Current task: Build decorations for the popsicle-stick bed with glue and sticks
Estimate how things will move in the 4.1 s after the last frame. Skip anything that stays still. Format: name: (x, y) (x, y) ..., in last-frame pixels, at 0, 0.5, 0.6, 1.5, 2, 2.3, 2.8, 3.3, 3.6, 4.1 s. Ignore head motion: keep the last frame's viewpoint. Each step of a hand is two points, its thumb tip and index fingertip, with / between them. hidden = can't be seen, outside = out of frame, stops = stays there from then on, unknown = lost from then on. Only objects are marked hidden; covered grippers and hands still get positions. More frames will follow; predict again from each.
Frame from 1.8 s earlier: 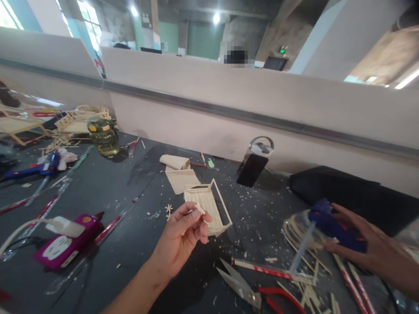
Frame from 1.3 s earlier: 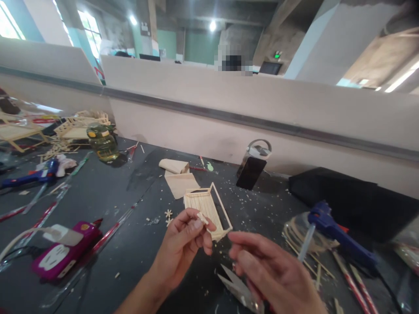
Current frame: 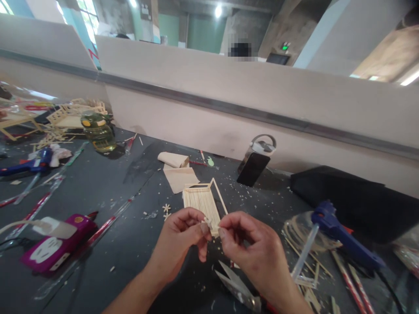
small wooden stick snowflake: (212, 226) (211, 228) (212, 228) (211, 230) (211, 228) (211, 229) (214, 229) (228, 250) (233, 264) (216, 257)
left hand: (211, 222)/(207, 226) (211, 231)/(208, 229) (211, 233)/(208, 229) (212, 233)/(209, 233) (211, 225)/(208, 229) (213, 228)/(208, 230) (213, 226)/(210, 230) (228, 254)/(223, 253) (217, 268)/(211, 259) (200, 266)/(196, 256)
right hand: (222, 230)/(219, 235) (222, 234)/(216, 237) (222, 233)/(216, 236) (221, 235)/(215, 239) (218, 231)/(215, 235) (218, 232)/(214, 240) (220, 233)/(217, 231) (229, 260)/(226, 261) (237, 272)/(235, 273) (220, 268)/(218, 265)

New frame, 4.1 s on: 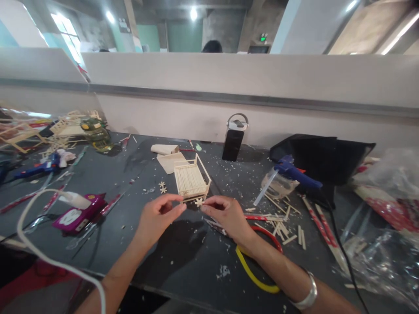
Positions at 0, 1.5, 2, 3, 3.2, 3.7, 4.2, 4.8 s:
small wooden stick snowflake: (199, 202) (195, 192) (194, 191) (193, 191) (193, 191) (190, 192) (191, 192) (195, 192)
left hand: (185, 204)/(183, 202) (190, 195)/(193, 176) (194, 194)/(196, 177) (194, 195)/(196, 179) (193, 195)/(196, 178) (191, 196)/(195, 179) (191, 195)/(195, 177) (188, 196)/(191, 175)
right hand: (202, 208)/(202, 208) (201, 192)/(198, 193) (199, 192)/(196, 192) (200, 192)/(195, 192) (200, 193)/(195, 191) (199, 199)/(192, 194) (200, 198)/(194, 193) (202, 193)/(198, 194)

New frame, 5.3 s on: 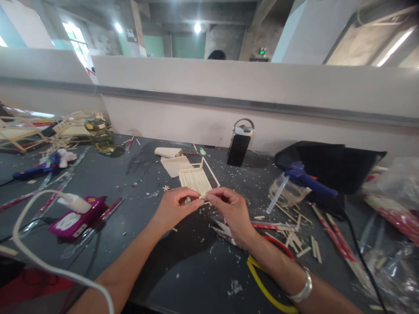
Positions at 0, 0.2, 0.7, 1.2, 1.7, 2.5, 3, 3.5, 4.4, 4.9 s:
left hand: (201, 201)/(201, 200) (198, 199)/(199, 201) (195, 195)/(197, 195) (196, 201)/(199, 184) (196, 198)/(201, 185) (196, 199)/(202, 184) (196, 198)/(202, 184) (197, 198)/(201, 184) (195, 201)/(197, 183) (201, 191)/(203, 195)

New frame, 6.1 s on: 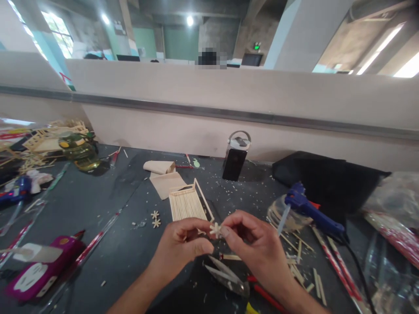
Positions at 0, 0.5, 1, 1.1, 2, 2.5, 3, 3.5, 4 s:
small wooden stick snowflake: (216, 229) (212, 227) (222, 235) (221, 238) (197, 255) (175, 242) (153, 242) (99, 235) (121, 236)
left hand: (214, 240)/(212, 231) (197, 219)/(203, 226) (164, 250)/(178, 243) (152, 269)/(166, 261) (199, 259)/(195, 260) (171, 243)/(171, 254) (147, 242)/(155, 248) (101, 239)/(108, 244) (118, 239)/(123, 244)
right hand: (222, 229)/(220, 237) (219, 224)/(219, 233) (230, 233)/(229, 241) (228, 235)/(227, 243) (203, 252)/(204, 256) (171, 259)/(171, 241) (158, 266)/(157, 243) (136, 290)/outside (145, 276)/(147, 291)

